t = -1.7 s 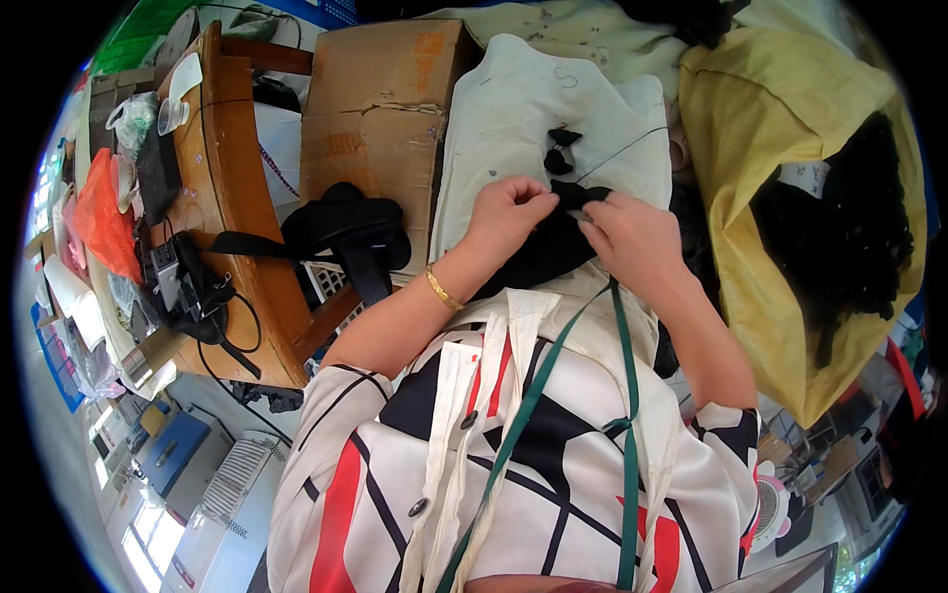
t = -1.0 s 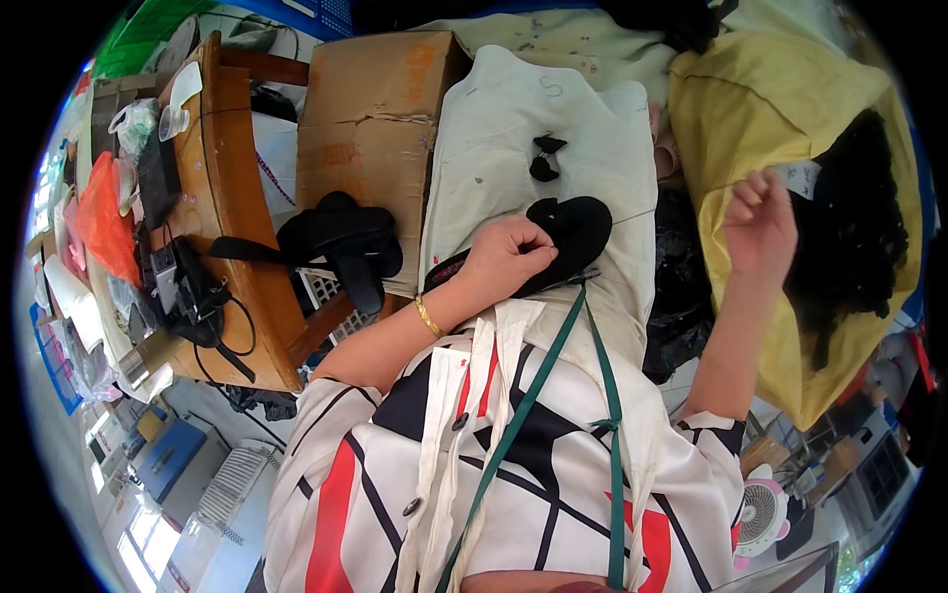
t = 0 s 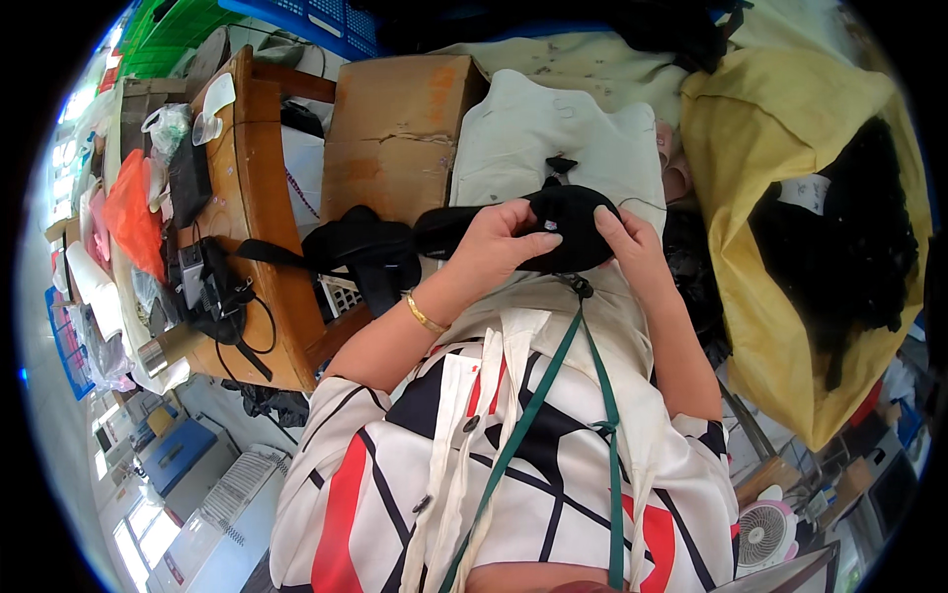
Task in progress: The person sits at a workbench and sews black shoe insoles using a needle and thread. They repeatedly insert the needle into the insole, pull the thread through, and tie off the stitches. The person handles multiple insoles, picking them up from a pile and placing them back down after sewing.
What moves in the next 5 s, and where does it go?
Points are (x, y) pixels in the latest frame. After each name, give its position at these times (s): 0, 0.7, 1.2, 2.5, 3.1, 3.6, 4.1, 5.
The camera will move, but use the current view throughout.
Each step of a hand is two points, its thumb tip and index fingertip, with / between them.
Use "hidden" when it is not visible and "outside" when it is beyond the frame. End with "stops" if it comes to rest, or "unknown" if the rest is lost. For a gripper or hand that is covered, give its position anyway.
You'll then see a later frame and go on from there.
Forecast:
small black bow: (560, 170) (568, 171) (573, 171) (559, 216) (559, 249) (558, 255) stops
needle with black thread: (618, 208) hidden hidden (588, 214) (576, 245) (567, 251) (560, 259) (565, 253)
left hand: (555, 241)/(555, 231) (555, 176)/(556, 164) (578, 162)/(577, 157) (552, 223)/(559, 207) (539, 251)/(551, 236) (538, 257)/(553, 240) (536, 268)/(551, 251) (549, 270)/(554, 256)
right hand: (600, 213)/(595, 227) (729, 214)/(725, 206) (587, 210)/(592, 194) (579, 222)/(578, 211) (590, 251)/(580, 244) (591, 258)/(573, 249) (580, 266)/(566, 261) (567, 255)/(571, 249)

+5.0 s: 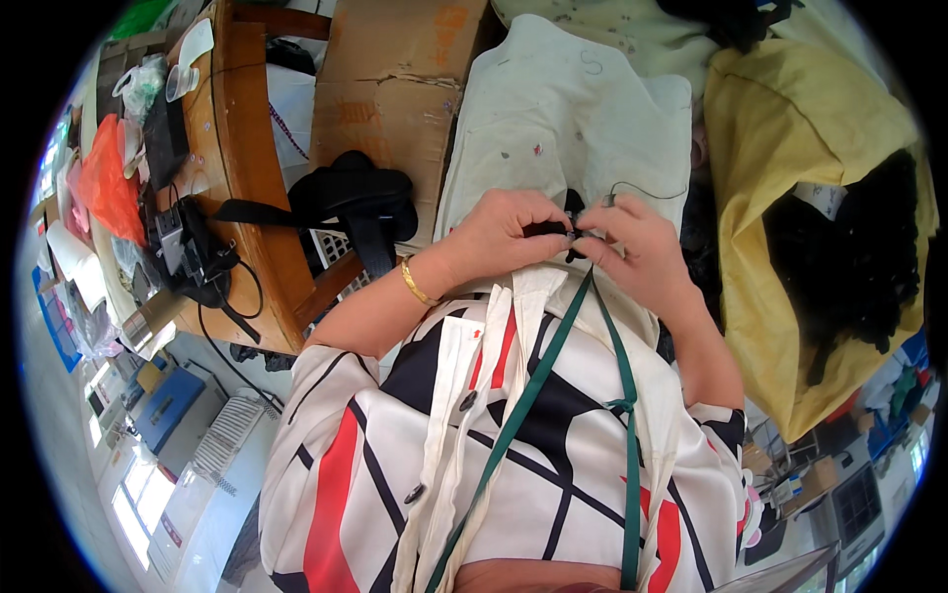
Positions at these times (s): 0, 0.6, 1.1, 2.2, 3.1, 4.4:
black fabric shoe: (354, 197) (354, 197) (354, 197) (385, 160) (468, 182) (507, 174)
small black bow: (567, 234) (550, 212) (567, 204) (580, 219) (609, 191) (562, 227)
needle with black thread: (584, 233) (762, 207) (566, 182) (578, 195) (619, 182) (570, 194)
left hand: (563, 248)/(569, 233) (547, 217)/(549, 206) (443, 190)/(436, 186) (403, 177)/(402, 189) (462, 220)/(444, 189) (525, 180)/(524, 183)
right hand: (585, 236)/(591, 230) (799, 194)/(797, 182) (577, 190)/(575, 189) (581, 204)/(582, 204) (622, 187)/(613, 187) (566, 203)/(566, 194)

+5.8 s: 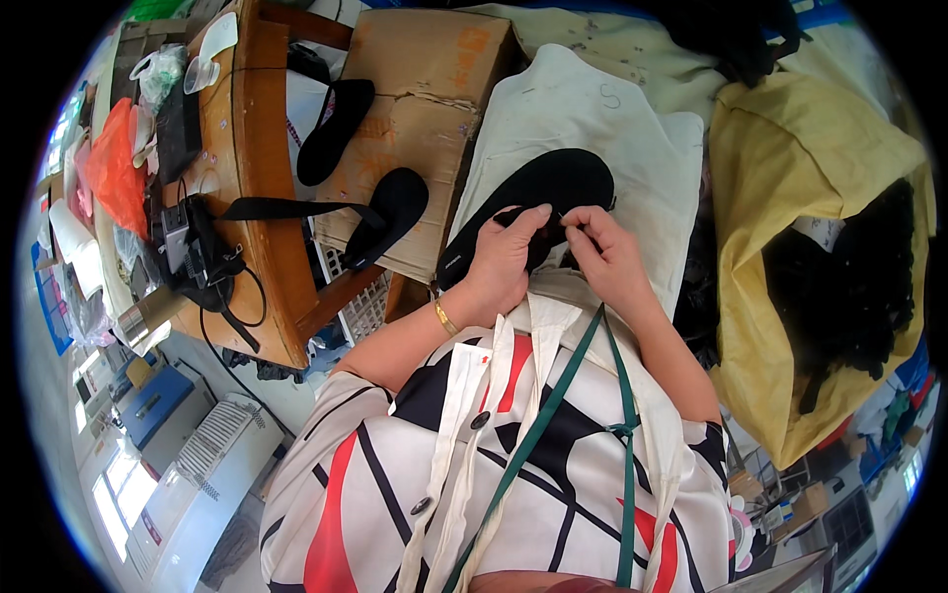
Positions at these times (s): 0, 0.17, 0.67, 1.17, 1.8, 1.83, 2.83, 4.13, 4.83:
black fabric shoe: (527, 205) (526, 204) (522, 212) (597, 194) (607, 206) (607, 207) (591, 200) stops
small black bow: (570, 255) (576, 252) (593, 244) (610, 235) (562, 239) (563, 240) (567, 243) (594, 251) (596, 249)
needle with black thread: (564, 222) (563, 222) (558, 201) (632, 225) (745, 262) (746, 263) (585, 241) (594, 262) (594, 261)
left hand: (545, 208)/(540, 218) (543, 207)/(540, 216) (563, 226)/(558, 230) (595, 255)/(592, 235) (578, 249)/(566, 235) (576, 249)/(566, 237) (568, 225)/(572, 229) (584, 253)/(585, 245) (585, 252)/(585, 245)
right hand: (572, 235)/(568, 224) (570, 233)/(567, 223) (578, 218)/(578, 208) (653, 211)/(647, 215) (777, 264)/(768, 269) (782, 269)/(772, 272) (601, 260)/(598, 248) (595, 264)/(592, 264) (594, 263)/(595, 264)

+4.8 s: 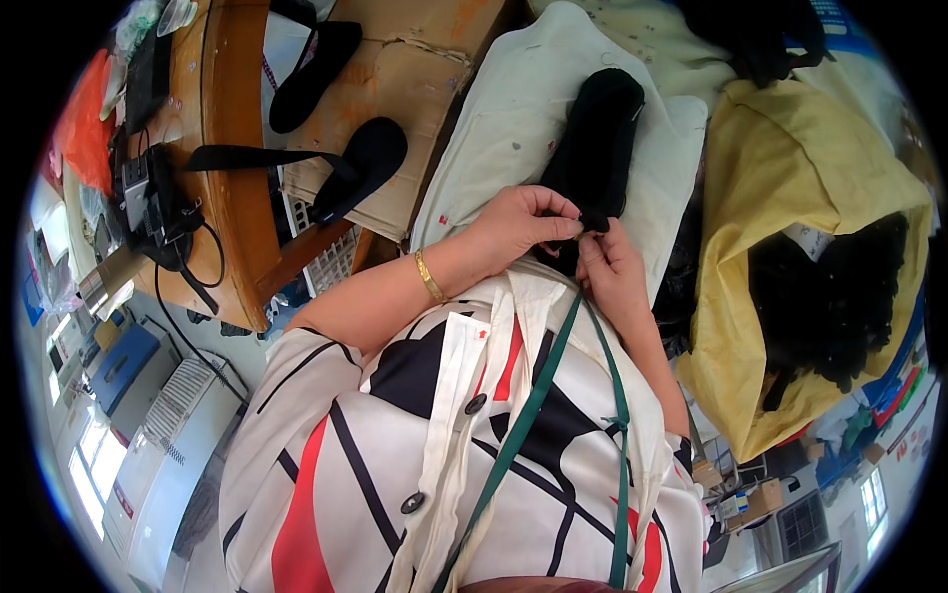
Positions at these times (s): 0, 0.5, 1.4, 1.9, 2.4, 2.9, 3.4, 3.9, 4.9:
small black bow: (587, 224) (586, 230) (557, 213) (561, 221) (556, 218) (539, 246) (533, 247) (535, 249) (528, 242)
needle with black thread: (582, 236) (583, 240) (580, 202) (585, 209) (569, 216) (668, 283) (612, 249) (566, 225) (556, 224)
left hand: (575, 226)/(575, 218) (576, 232)/(576, 225) (555, 219)/(558, 209) (559, 227)/(559, 217) (559, 227)/(559, 217) (535, 246)/(552, 235) (531, 241)/(550, 236) (530, 244)/(550, 237) (536, 244)/(544, 232)
right hand: (582, 238)/(583, 240) (583, 240)/(586, 223) (577, 207)/(579, 203) (588, 210)/(590, 200) (575, 224)/(577, 220) (695, 265)/(680, 278) (768, 328)/(763, 323) (583, 240)/(576, 228) (572, 229)/(566, 222)

